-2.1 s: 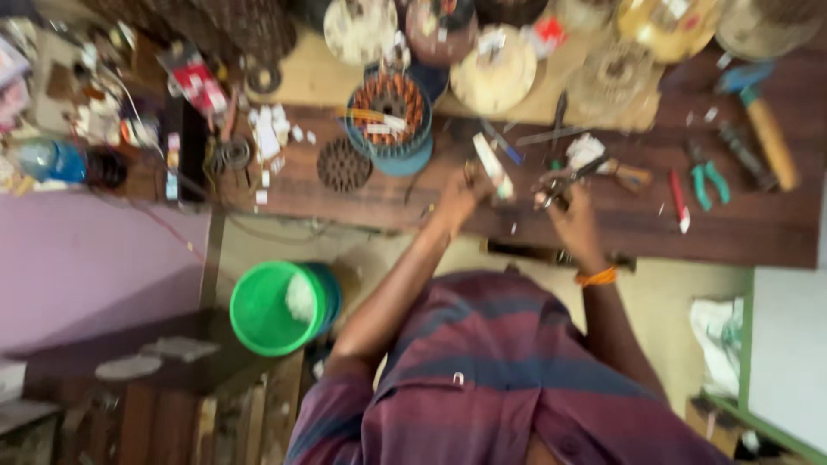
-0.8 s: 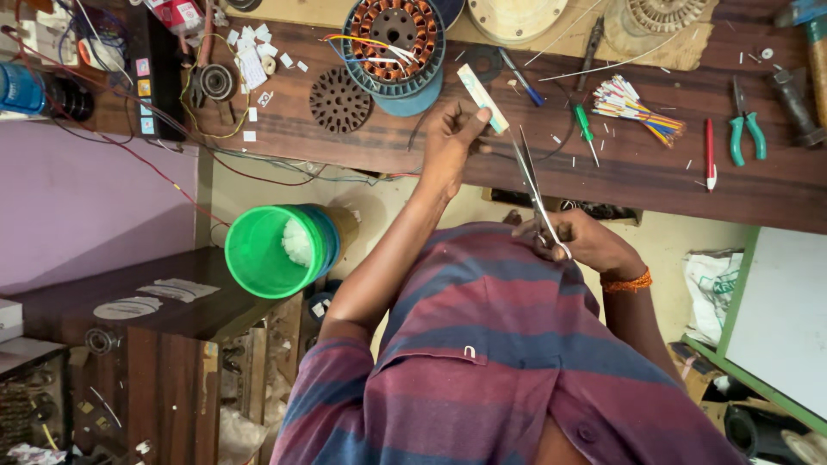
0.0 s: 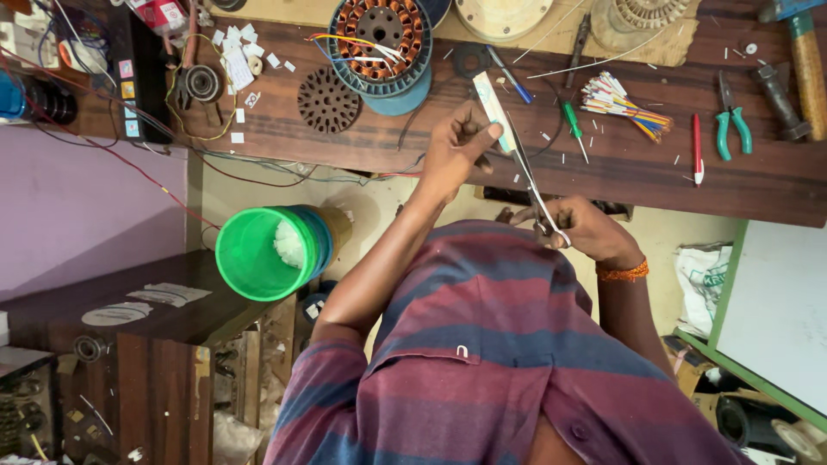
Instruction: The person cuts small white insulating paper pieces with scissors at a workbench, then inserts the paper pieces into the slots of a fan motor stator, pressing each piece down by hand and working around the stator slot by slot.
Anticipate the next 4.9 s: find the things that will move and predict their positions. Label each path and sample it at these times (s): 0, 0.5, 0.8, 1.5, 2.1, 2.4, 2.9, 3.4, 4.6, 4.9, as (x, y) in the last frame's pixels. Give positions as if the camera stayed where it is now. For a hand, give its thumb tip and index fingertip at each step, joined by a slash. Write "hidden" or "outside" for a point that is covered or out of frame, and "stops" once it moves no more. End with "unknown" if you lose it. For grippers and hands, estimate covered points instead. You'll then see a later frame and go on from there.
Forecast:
steel scissors: (531, 183) (527, 184) (525, 187) (525, 195) (520, 198) (526, 200) (534, 211) stops
long white paper strip with green print: (494, 112) (488, 110) (487, 117) (482, 126) (483, 132) (493, 136) (509, 149) (517, 153) (524, 175) (526, 172)
left hand: (499, 128)/(494, 128) (495, 127)/(488, 130) (492, 134)/(485, 135) (488, 145)/(477, 148) (489, 151)/(481, 151) (499, 153)/(493, 150) (512, 170)/(500, 172) (516, 173)/(504, 175) (524, 198)/(512, 199) (523, 195)/(513, 195)
right hand: (543, 253)/(516, 224) (535, 248)/(518, 223) (534, 255)/(518, 230) (535, 259)/(522, 237) (531, 259)/(524, 253) (538, 262)/(528, 254) (539, 274)/(531, 256) (540, 275)/(516, 242) (556, 272)/(513, 254) (551, 274)/(516, 255)

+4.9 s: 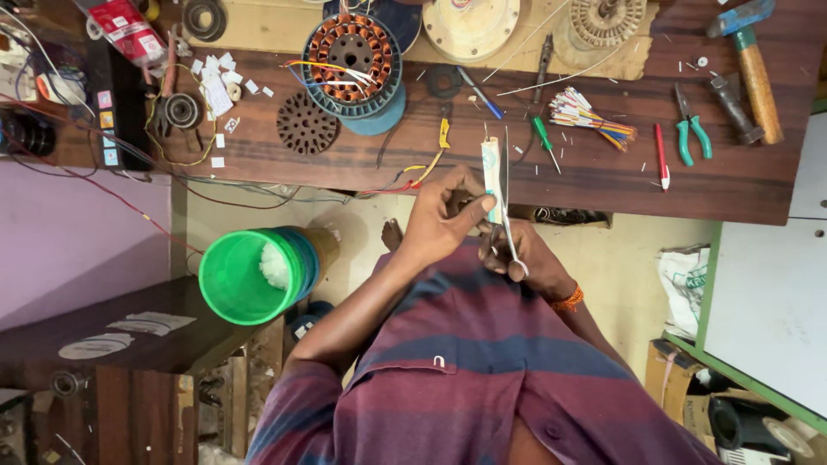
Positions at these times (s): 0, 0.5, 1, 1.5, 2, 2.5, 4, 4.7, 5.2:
steel scissors: (503, 220) (507, 219) (504, 210) (485, 215) (490, 208) (489, 201) (511, 174) (494, 190) (483, 163)
long white paper strip with green print: (492, 180) (495, 183) (476, 149) (466, 144) (472, 140) (470, 136) (464, 138) (466, 119) (466, 119)
small white paper piece: hidden hidden hidden hidden hidden hidden hidden (449, 139) (453, 184)
left hand: (490, 202)/(482, 202) (489, 206)/(481, 206) (450, 154)/(450, 156) (443, 148)/(442, 152) (450, 147)/(445, 157) (450, 142)/(448, 152) (440, 145)/(443, 148) (442, 130)/(445, 135) (451, 170)/(449, 155)
right hand: (521, 278)/(490, 261) (510, 278)/(495, 268) (498, 277)/(486, 243) (494, 283)/(476, 250) (499, 264)/(484, 247) (491, 254)/(481, 246) (498, 220)/(492, 221) (499, 221)/(514, 213) (485, 172)/(472, 157)

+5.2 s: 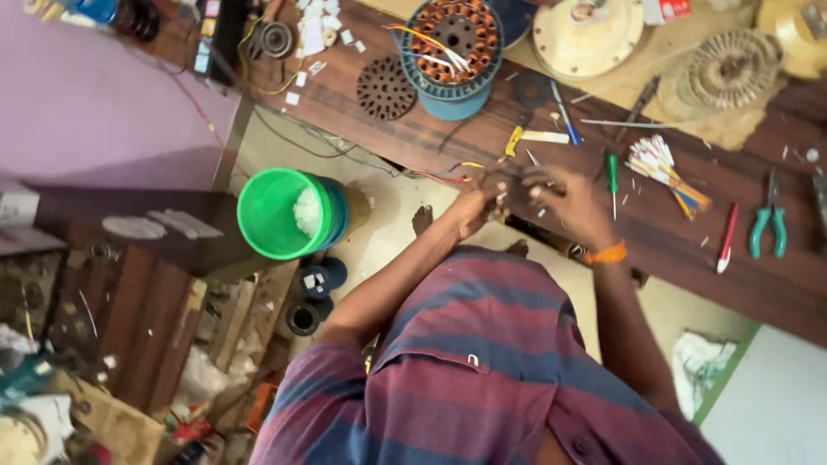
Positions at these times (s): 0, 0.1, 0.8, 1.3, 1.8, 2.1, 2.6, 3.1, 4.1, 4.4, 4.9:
small white paper piece: (501, 198) (500, 204) (468, 164) (415, 173) (426, 187) (431, 199) (430, 204) (358, 170) (483, 68) (501, 63) (486, 51)
left hand: (504, 183)/(507, 168) (506, 184)/(514, 182) (462, 170)/(477, 161) (417, 180)/(422, 185) (424, 182)/(435, 186) (431, 196)/(437, 202) (424, 211)/(431, 211) (354, 170)/(366, 164) (442, 80)/(455, 36) (453, 80)/(479, 30) (445, 60)/(458, 8)
right hand: (538, 196)/(530, 177) (517, 208)/(511, 191) (472, 175)/(468, 163) (413, 180)/(411, 179) (427, 197)/(427, 192) (430, 211)/(432, 206) (423, 213)/(426, 205) (367, 182)/(364, 178) (494, 79)/(499, 74) (506, 68)/(511, 56) (494, 53)/(498, 30)

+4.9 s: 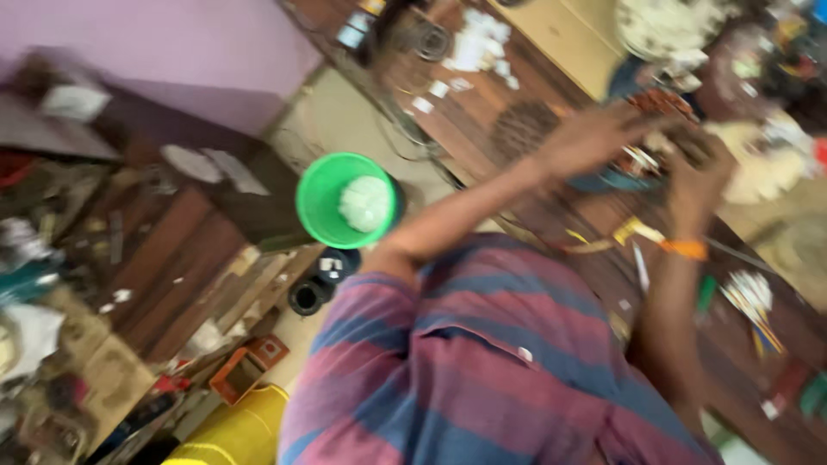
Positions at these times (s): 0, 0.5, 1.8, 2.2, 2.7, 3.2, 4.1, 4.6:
small white paper piece: (656, 142) (631, 154) (640, 163) (636, 161) (632, 160) (628, 159) (630, 167) (623, 164)
left hand: (624, 140)/(681, 108) (616, 157)/(638, 142) (614, 164)/(626, 154) (621, 165)/(641, 146) (590, 153)/(624, 154) (607, 158)/(613, 147) (611, 168)/(624, 159) (607, 165)/(618, 154)
right hand: (665, 148)/(679, 129) (641, 157)/(647, 136) (648, 168)/(656, 156) (648, 168)/(653, 153) (644, 166)/(646, 154) (641, 170)/(645, 154) (635, 174)/(639, 163) (632, 170)/(633, 161)

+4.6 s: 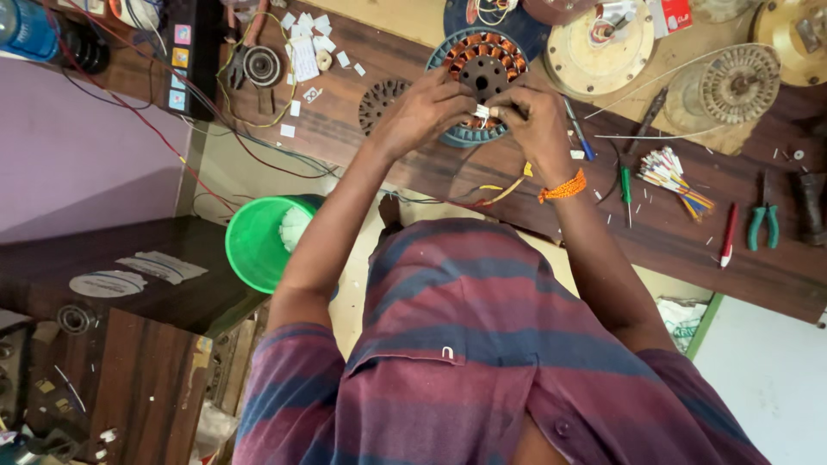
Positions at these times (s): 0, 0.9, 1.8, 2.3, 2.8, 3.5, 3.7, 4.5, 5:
small white paper piece: (483, 111) (485, 114) (487, 115) (483, 114) (480, 114) hidden hidden (497, 107) (499, 106)
left hand: (468, 119)/(471, 105) (465, 123)/(473, 113) (474, 120)/(480, 91) (466, 123)/(469, 112) (461, 121)/(461, 109) (455, 117)/(465, 105) (473, 117)/(479, 105) stops
right hand: (496, 112)/(492, 103) (497, 107)/(494, 100) (500, 119)/(502, 104) (492, 114)/(489, 100) (478, 123)/(485, 108) (525, 89)/(527, 74) (543, 70)/(545, 56) (501, 111)/(510, 103) (499, 109)/(514, 101)

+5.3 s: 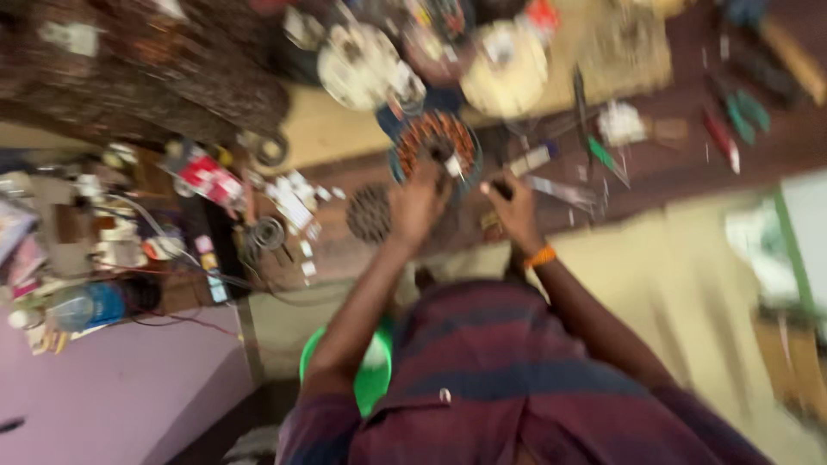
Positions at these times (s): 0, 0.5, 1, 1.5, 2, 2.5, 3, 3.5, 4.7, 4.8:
small white paper piece: (486, 189) (581, 236) (569, 212) (555, 186) (540, 157) stops
green-handled screwdriver: (606, 159) (606, 159) (611, 149) (525, 164) (513, 170) (512, 172) (512, 171) (514, 175) stops
right hand: (485, 189)/(491, 188) (584, 225)/(587, 229) (615, 159)/(623, 133) (507, 171)/(516, 155) (497, 172)/(514, 158) (494, 175)/(517, 158) (496, 175)/(516, 159) (495, 180)/(518, 162) (494, 175)/(508, 163) (495, 175)/(509, 164)

